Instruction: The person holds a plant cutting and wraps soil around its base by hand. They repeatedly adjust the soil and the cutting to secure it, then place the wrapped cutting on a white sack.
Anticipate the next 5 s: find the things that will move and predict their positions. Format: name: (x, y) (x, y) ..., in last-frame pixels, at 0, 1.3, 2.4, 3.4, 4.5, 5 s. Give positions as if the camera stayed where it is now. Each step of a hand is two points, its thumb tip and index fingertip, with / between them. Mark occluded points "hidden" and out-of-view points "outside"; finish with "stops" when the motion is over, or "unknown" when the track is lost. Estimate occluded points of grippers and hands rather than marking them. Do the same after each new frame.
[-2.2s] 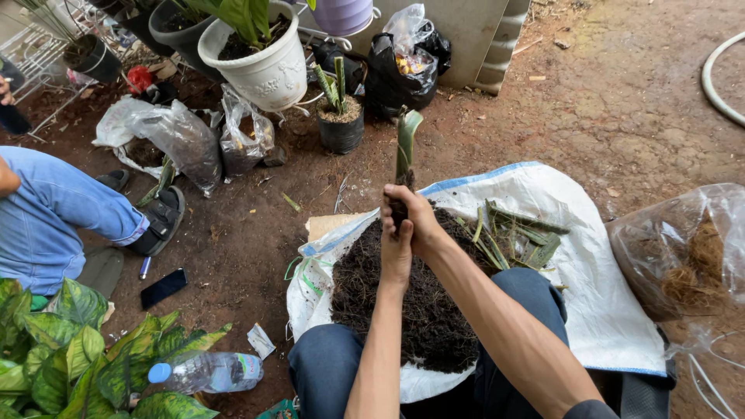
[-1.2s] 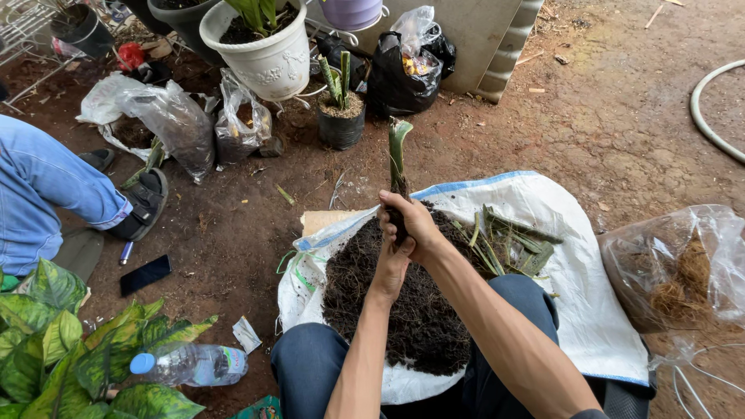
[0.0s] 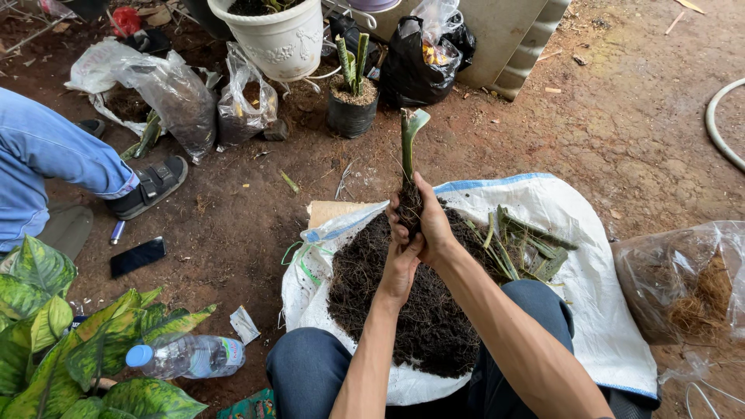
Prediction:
green plant cutting with soil ball: (409, 177) (443, 171) (422, 183) (407, 195) (446, 191) (427, 186)
left hand: (420, 235)/(419, 215) (448, 228)/(451, 214) (390, 214)/(386, 190) (365, 218)/(391, 206) (392, 215)/(424, 211) (366, 207)/(397, 187)
right hand: (418, 174)/(399, 208) (458, 171)/(430, 195) (425, 186)/(405, 184) (384, 194)/(383, 219) (429, 190)/(423, 205) (416, 192)/(407, 198)

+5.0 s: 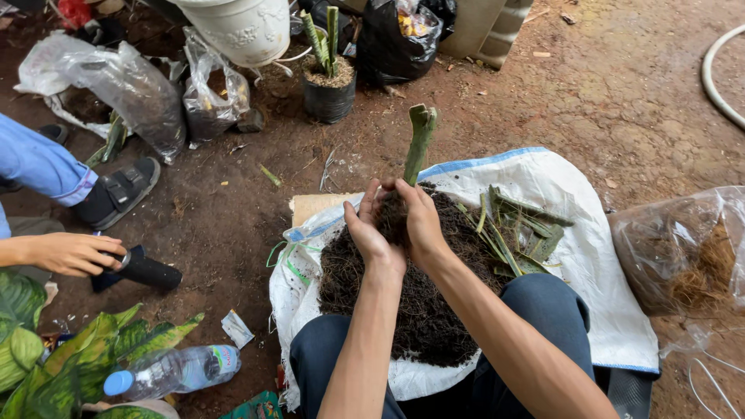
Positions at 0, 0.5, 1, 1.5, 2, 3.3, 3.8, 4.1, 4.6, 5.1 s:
green plant cutting with soil ball: (409, 178) (419, 189) (395, 194) (397, 194) (404, 189) (410, 178) (408, 178) (406, 180) (389, 185) (396, 178)
left hand: (346, 204)/(377, 180) (353, 219)/(388, 191) (339, 216)/(371, 188) (329, 227)/(350, 196) (338, 220)/(363, 189) (367, 199)/(372, 180) (354, 202)/(377, 179) (358, 203)/(379, 181) (348, 211)/(383, 200) (348, 210)/(381, 184)
right hand: (397, 185)/(388, 192) (393, 191)/(394, 209) (378, 204)/(374, 211) (373, 207)/(376, 217) (385, 204)/(389, 219) (385, 192)/(383, 211) (386, 194)/(385, 215) (386, 193)/(384, 210) (366, 207)/(364, 194) (379, 192)/(375, 213)

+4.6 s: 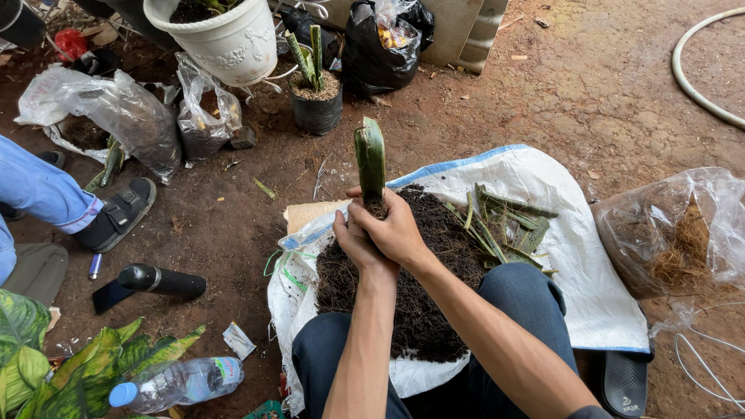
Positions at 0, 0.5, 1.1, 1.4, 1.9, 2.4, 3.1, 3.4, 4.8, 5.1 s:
green plant cutting with soil ball: (372, 186) (379, 180) (375, 180) (388, 189) (387, 186) (393, 186) (395, 191) (406, 188) (406, 188) (403, 195)
left hand: (336, 214)/(368, 201) (336, 212)/(365, 187) (340, 212)/(364, 187) (325, 216)/(345, 190) (346, 207)/(368, 207) (344, 214)/(372, 191) (339, 219)/(370, 200) (350, 219)/(385, 194) (351, 216)/(376, 196) (339, 212)/(355, 200)
right hand: (351, 207)/(349, 196) (362, 193)/(360, 213) (369, 194)/(362, 212) (360, 209)/(351, 201) (357, 198)/(361, 219) (369, 193)/(377, 221) (365, 202)/(362, 213) (379, 195)/(384, 220) (379, 196)/(385, 213) (377, 204)/(381, 228)

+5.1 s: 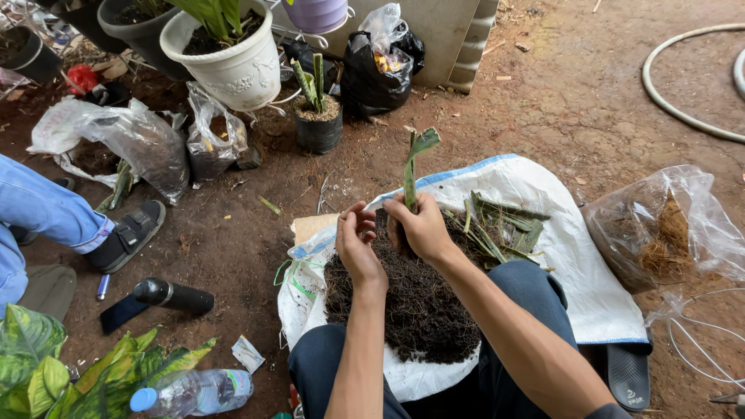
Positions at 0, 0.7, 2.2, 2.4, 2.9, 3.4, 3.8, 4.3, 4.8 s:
green plant cutting with soil ball: (410, 196) (391, 194) (337, 218) (340, 228) (357, 221) (372, 220) (380, 220) stops
left hand: (351, 215)/(365, 205) (356, 217)/(382, 202) (357, 220)/(361, 217) (350, 228)/(362, 227) (365, 230)/(383, 241) (377, 231)/(399, 233) (383, 236)/(406, 224) stops
right hand: (387, 205)/(392, 226) (375, 202)/(373, 219) (384, 205)/(366, 194) (370, 222)/(356, 229) (373, 224)/(359, 237) (394, 245)/(369, 231) (386, 240)/(370, 236) (389, 242)/(362, 228) (380, 235)/(362, 231)

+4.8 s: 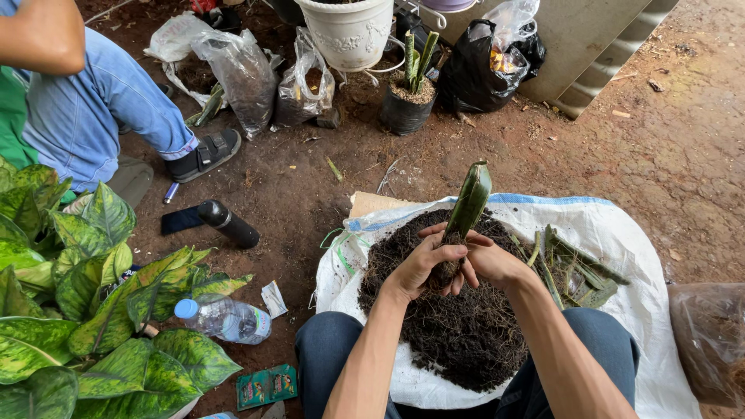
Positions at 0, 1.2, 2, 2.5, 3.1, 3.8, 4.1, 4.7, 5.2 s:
green plant cutting with soil ball: (459, 226) (456, 225) (406, 211) (380, 219) (389, 209) (408, 214) (421, 218) (431, 222) (434, 222)
left hand: (463, 249)/(486, 241) (462, 248)/(480, 235) (424, 227)/(426, 224) (398, 234)/(397, 247) (411, 222)/(407, 226) (427, 229)/(421, 232) (435, 232)/(432, 234) (433, 228)/(441, 234) (434, 230)/(443, 230)
right hand: (448, 242)/(428, 230) (449, 240)/(433, 237) (455, 228)/(449, 226) (436, 282)/(447, 255) (445, 257)/(449, 253) (455, 225)/(456, 219) (456, 221)/(460, 223) (454, 218)/(457, 228) (449, 224)/(454, 230)

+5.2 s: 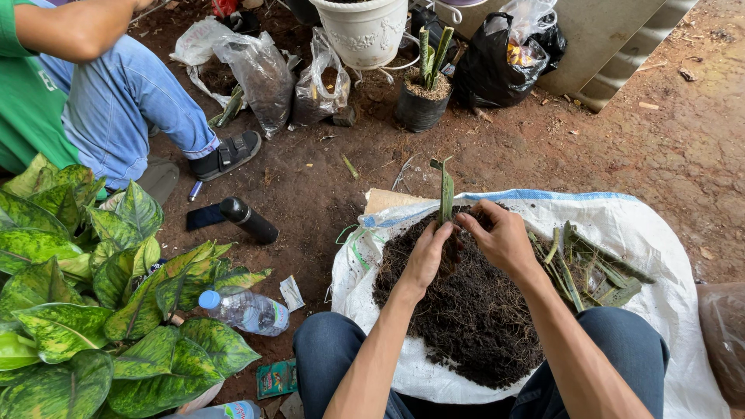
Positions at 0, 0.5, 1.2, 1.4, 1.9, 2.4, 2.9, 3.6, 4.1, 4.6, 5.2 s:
green plant cutting with soil ball: (447, 218) (449, 219) (448, 227) (449, 228) (447, 230) (444, 228) (439, 225) (425, 215) (460, 207) (499, 197) (537, 198)
left hand: (447, 225)/(456, 226) (446, 224)/(458, 230) (441, 230)/(460, 237) (441, 231)/(462, 238) (439, 229)/(460, 237) (432, 223)/(458, 233) (440, 223)/(452, 231) (427, 217)/(439, 232) (466, 214)/(474, 217) (487, 209)/(457, 184) (484, 205)/(453, 179)
right hand: (462, 219)/(468, 226) (459, 222)/(458, 222) (449, 237)/(451, 221) (451, 239)/(452, 220) (458, 231)/(453, 216) (463, 227)/(455, 210) (461, 231)/(454, 218) (461, 222)/(458, 214) (482, 204)/(450, 215) (501, 200)/(466, 202) (504, 196)/(503, 219)

